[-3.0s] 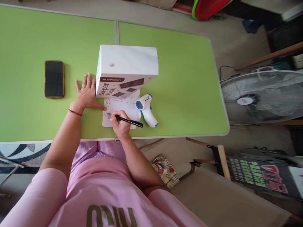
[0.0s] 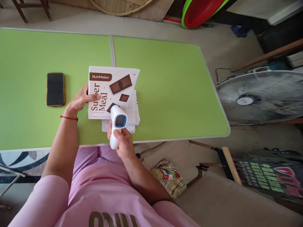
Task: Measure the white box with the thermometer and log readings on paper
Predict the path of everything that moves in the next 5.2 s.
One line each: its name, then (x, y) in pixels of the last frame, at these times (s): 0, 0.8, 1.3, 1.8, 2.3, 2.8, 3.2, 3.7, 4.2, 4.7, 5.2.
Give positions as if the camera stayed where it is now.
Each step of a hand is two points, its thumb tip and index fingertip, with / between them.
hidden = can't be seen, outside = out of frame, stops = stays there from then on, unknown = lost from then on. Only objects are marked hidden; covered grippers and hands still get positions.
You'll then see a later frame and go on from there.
white Super Meal box: (112, 91) (111, 91) (113, 89) (101, 65) (104, 69) (102, 65) (95, 59) (100, 60) (115, 72) (127, 82) (127, 80)
white and blue infrared thermometer: (117, 124) (116, 124) (118, 123) (146, 108) (149, 114) stops
black pen: hidden hidden hidden (121, 123) (121, 123) (132, 119) (123, 95) (115, 116) (115, 130) (119, 126) (124, 134)
stack of paper log sheets: (131, 118) (131, 118) (131, 118) (131, 118) (131, 118) (131, 118) (118, 112) (116, 128) (117, 139) (118, 137) (120, 141)
left hand: (102, 98)/(104, 89) (103, 107)/(104, 88) (103, 103)/(103, 84) (94, 89)/(85, 67) (93, 91)/(87, 68) (94, 89)/(85, 67) (91, 84)/(80, 66) (94, 87)/(81, 65) unknown
right hand: (111, 130)/(109, 131) (111, 128)/(110, 129) (111, 128)/(110, 128) (140, 113)/(148, 107) (126, 116)/(129, 112) (127, 117)/(129, 108) (116, 94)/(120, 83) (110, 115)/(109, 108) (110, 129)/(110, 123) (114, 124)/(114, 118) (119, 130)/(119, 125)

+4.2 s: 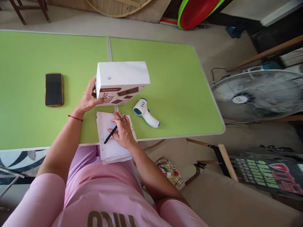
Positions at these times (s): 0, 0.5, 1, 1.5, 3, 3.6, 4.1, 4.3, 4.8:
white Super Meal box: (113, 73) (124, 82) stops
black pen: (114, 129) (117, 125) (123, 133) (128, 122) (123, 113) stops
right hand: (109, 129)/(109, 123) (112, 124)/(113, 118) (118, 129)/(117, 124) (125, 119)/(124, 118) (108, 109)/(110, 112) stops

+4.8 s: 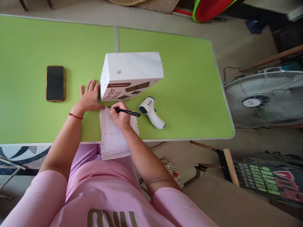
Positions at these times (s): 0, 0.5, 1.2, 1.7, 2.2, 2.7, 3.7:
black pen: (124, 111) (125, 111) (125, 111) (125, 111) (127, 111) (128, 111) (142, 115)
right hand: (110, 107)/(112, 109) (110, 108)/(113, 110) (111, 107)/(113, 110) (111, 107)/(114, 110) (113, 107)/(115, 110) (113, 107)/(116, 109) (124, 108)/(123, 112)

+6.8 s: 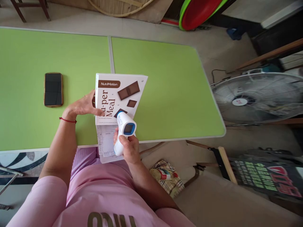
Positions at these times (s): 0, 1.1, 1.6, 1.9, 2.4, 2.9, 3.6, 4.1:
white Super Meal box: (118, 98) hidden (120, 76) stops
white and blue infrared thermometer: (124, 130) (138, 110) (136, 106) (132, 105) (136, 107) stops
black pen: hidden (116, 123) (116, 123) (116, 123) (113, 125) (128, 110) (121, 114) (120, 114)
right hand: (116, 134)/(113, 132) (132, 118)/(139, 110) (133, 110)/(138, 106) (132, 109)/(134, 104) (119, 124)/(118, 125) (111, 105)/(112, 107) (105, 111)/(108, 112) (105, 110)/(106, 112)

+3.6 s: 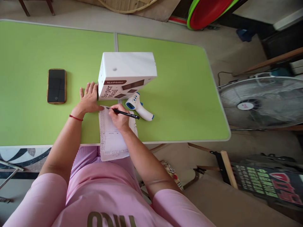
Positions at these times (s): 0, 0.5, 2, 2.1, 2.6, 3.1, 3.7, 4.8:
black pen: (123, 113) (122, 113) (121, 112) (122, 112) (124, 113) (125, 113) (123, 112) (113, 121)
left hand: (102, 110)/(98, 84) (102, 110)/(98, 84) (102, 109)/(97, 83) (102, 109)/(98, 83) (102, 109)/(98, 83) (102, 109)/(99, 83) (102, 109)/(98, 83) (111, 96)/(102, 76)
right hand: (107, 109)/(110, 111) (107, 109)/(109, 111) (108, 109)/(110, 111) (108, 109)/(110, 111) (110, 108)/(112, 111) (110, 108)/(112, 111) (109, 108)/(111, 111) (124, 125)/(117, 122)

